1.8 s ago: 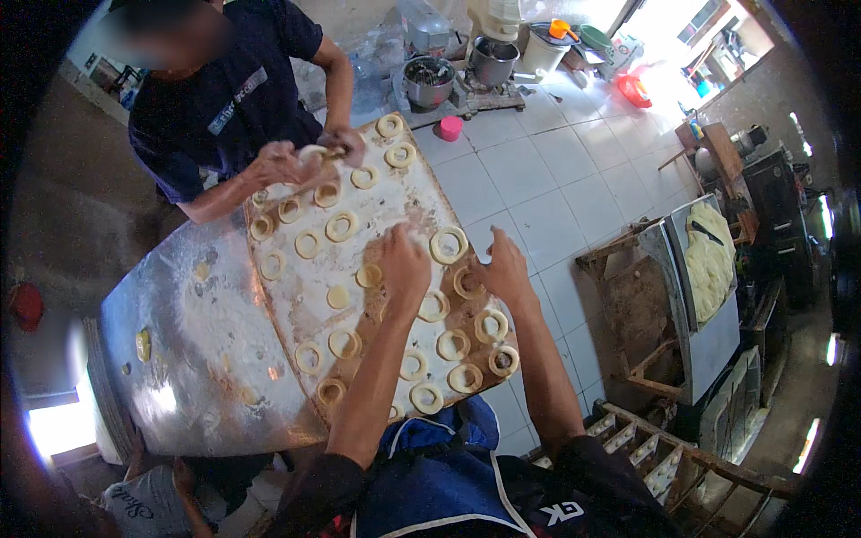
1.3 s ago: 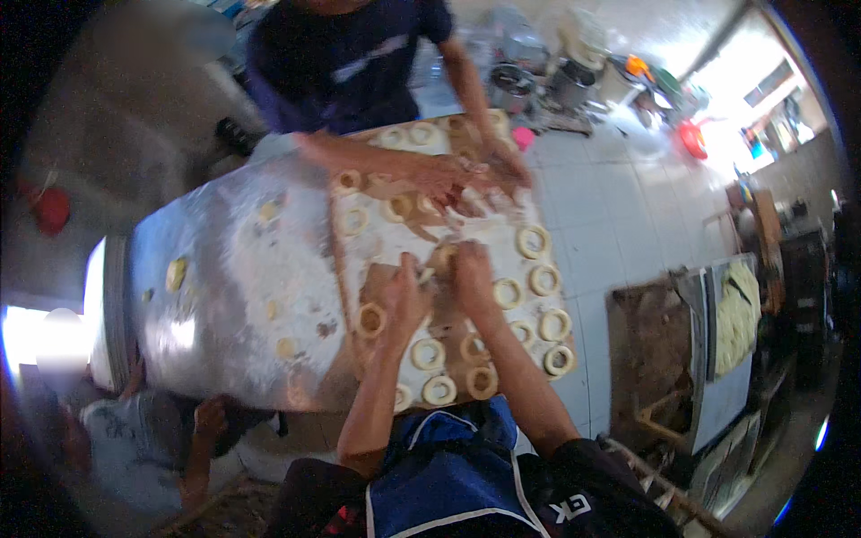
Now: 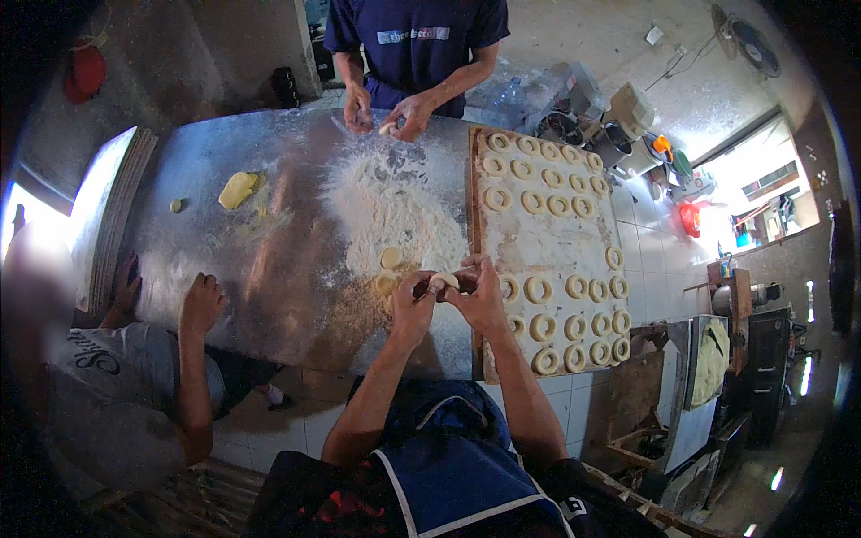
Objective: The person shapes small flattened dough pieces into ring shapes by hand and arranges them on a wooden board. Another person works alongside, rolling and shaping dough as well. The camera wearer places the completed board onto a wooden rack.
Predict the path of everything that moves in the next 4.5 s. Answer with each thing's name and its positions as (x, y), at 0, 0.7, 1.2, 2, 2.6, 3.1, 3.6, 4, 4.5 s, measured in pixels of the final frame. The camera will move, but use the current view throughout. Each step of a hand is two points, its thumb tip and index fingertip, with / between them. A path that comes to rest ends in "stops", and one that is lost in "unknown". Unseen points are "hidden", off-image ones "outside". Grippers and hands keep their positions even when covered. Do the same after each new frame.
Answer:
dough ring: (444, 281) (494, 283) (548, 279) (592, 278) (592, 276) (593, 259) stops
dough ring: hidden (397, 303) (397, 303) (397, 303) (397, 303) (397, 303) (384, 306) (440, 304) (426, 311)
left hand: (439, 282)/(442, 277) (482, 273)/(479, 270) (517, 255)/(527, 270) (565, 261)/(570, 256) (571, 266)/(567, 268) (578, 253)/(573, 239) (404, 303)/(388, 294) (438, 309)/(428, 295) (421, 310)/(424, 303)
right hand: (446, 289)/(461, 264) (494, 271)/(491, 288) (553, 263)/(537, 283) (608, 270)/(584, 283) (603, 270)/(591, 282) (596, 296)/(605, 276) (572, 315)/(571, 301) (452, 309)/(449, 295) (428, 317)/(440, 283)

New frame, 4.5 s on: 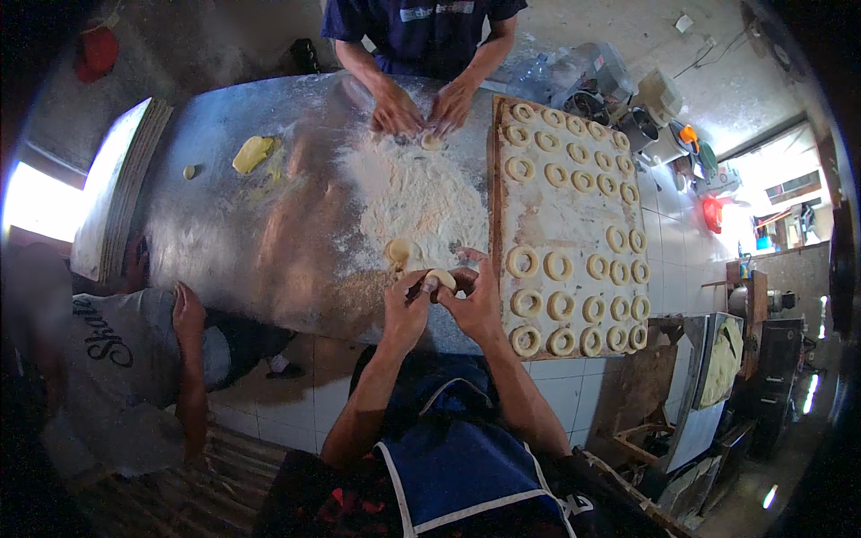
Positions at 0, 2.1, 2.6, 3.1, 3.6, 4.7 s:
dough ring: (440, 280) (587, 255) (589, 231) stops
dough ring: (397, 250) (397, 250) (397, 250) (397, 250) (428, 267) (447, 255)
left hand: (435, 278)/(439, 271) (579, 231)/(578, 247) (573, 213)/(566, 209) (473, 243)/(467, 232) (421, 268)/(415, 256) (444, 252)/(440, 255)
right hand: (442, 286)/(457, 251) (601, 249)/(584, 259) (607, 249)/(617, 230) (589, 282)/(590, 266) (450, 271)/(447, 253) (462, 249)/(457, 271)

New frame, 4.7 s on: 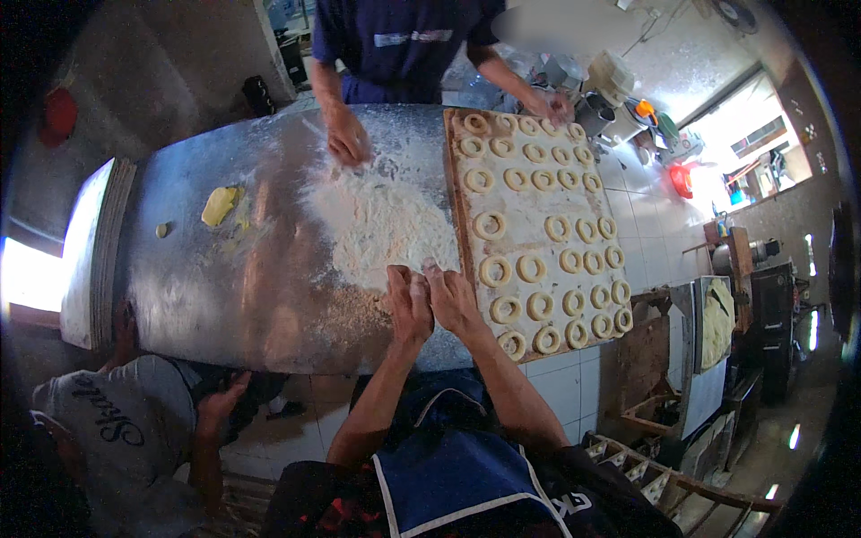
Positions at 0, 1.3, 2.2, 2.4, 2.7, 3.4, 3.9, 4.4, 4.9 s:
dough ring: (420, 278) (535, 257) (533, 247) (534, 228) stops
left hand: (416, 276)/(413, 279) (522, 243)/(519, 249) (500, 227)/(507, 228) (513, 218)/(504, 210) (508, 227)/(505, 215) (458, 343)/(448, 343) (475, 352)/(462, 350) (480, 352)/(459, 341) (502, 371)/(483, 360)
right hand: (433, 270)/(432, 292) (541, 245)/(528, 257) (546, 245)/(546, 247) (544, 238)/(556, 208) (585, 279)/(586, 260) (627, 309)/(622, 309) (618, 312)/(617, 306) (618, 302)/(618, 298) (562, 158)/(564, 153)

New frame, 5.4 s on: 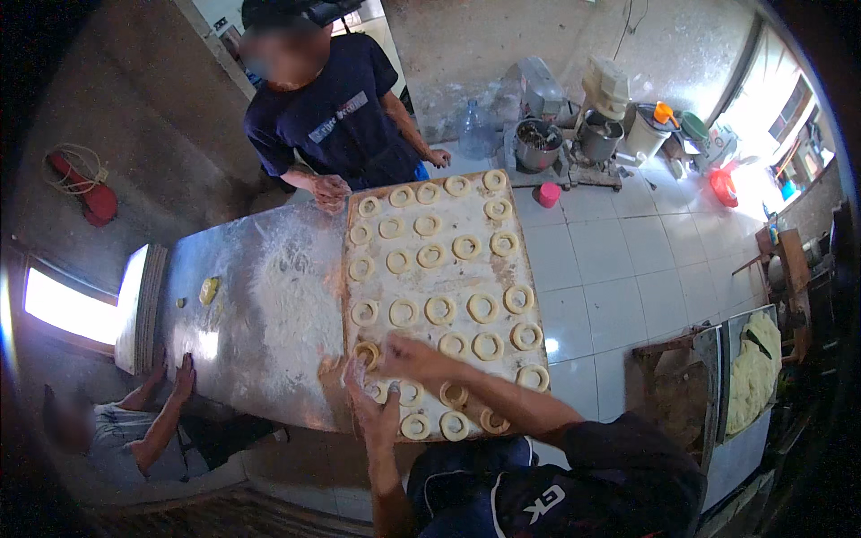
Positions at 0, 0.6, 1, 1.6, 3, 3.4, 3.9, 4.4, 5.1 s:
wooden board of dough rings: (439, 299) (439, 299) (439, 299) (439, 299) (449, 308) (458, 307) (459, 361) (387, 448) outside
dough ring: (381, 356) (415, 348) (450, 290) (469, 211) (483, 216) (483, 216) hidden hidden hidden
left hand: (387, 386)/(366, 368) (398, 349)/(406, 341) (421, 278)/(438, 284) (445, 205)/(438, 210) (358, 439)/(348, 439) (345, 459)/(351, 429) (388, 518)/(384, 483) outside (759, 445)/(741, 484)
right hand: (382, 360)/(386, 355) (421, 334)/(429, 351) (454, 274)/(454, 294) (485, 206)/(492, 188) (573, 397)/(569, 391) (590, 418)/(572, 374) unknown

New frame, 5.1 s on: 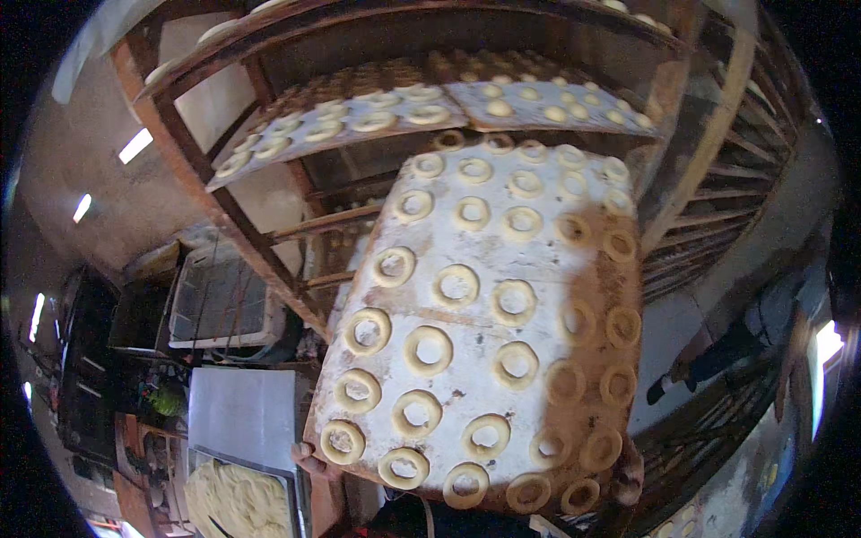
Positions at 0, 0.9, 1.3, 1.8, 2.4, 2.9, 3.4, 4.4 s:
wooden board of dough rings: (491, 316) (476, 332) (470, 330) hidden hidden hidden hidden hidden
dough piece: hidden hidden hidden outside (712, 526) (717, 520) (714, 535) outside
dough piece: hidden hidden hidden outside outside outside (745, 512) (745, 512)
left hand: (302, 446)/(319, 402) (323, 454)/(339, 402) (329, 383)/(342, 347) (531, 379)/(537, 372) (710, 522)/(716, 523) (725, 519)/(731, 519) (735, 527)/(734, 528) outside

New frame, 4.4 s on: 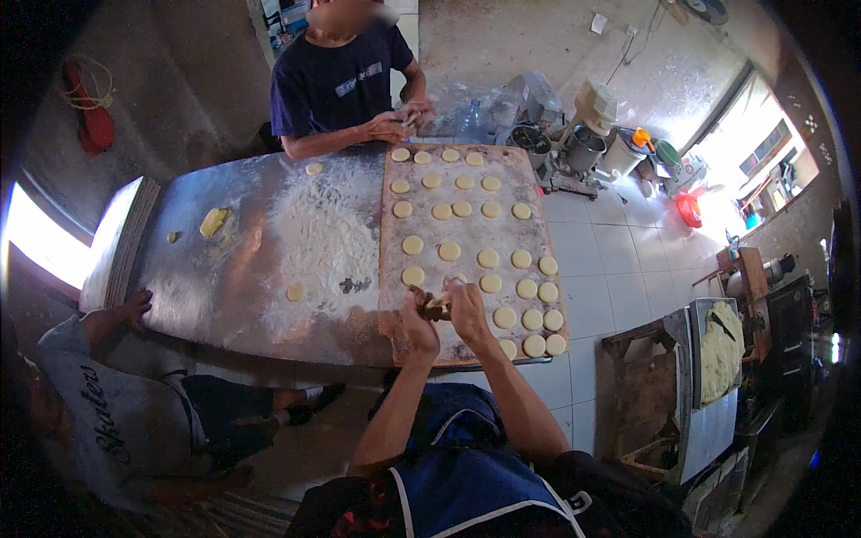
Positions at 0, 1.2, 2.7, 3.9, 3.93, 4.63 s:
dough piece: (439, 301) (425, 346) hidden (440, 362) stops
dough piece: (296, 292) (296, 292) (329, 292) (420, 312) (424, 313) (458, 317)
dough piece: (413, 277) (413, 277) (350, 287) (320, 288) stops
left hand: (414, 290)/(423, 292) (399, 336)/(398, 340) (329, 296)/(319, 289) (392, 304)/(397, 295) (396, 303)/(400, 295) (438, 300)/(452, 307)
right hand: (453, 278)/(443, 306) (434, 357)/(441, 347) (357, 293)/(365, 284) (448, 288)/(426, 307) (445, 290)/(427, 311) (462, 308)/(458, 329)

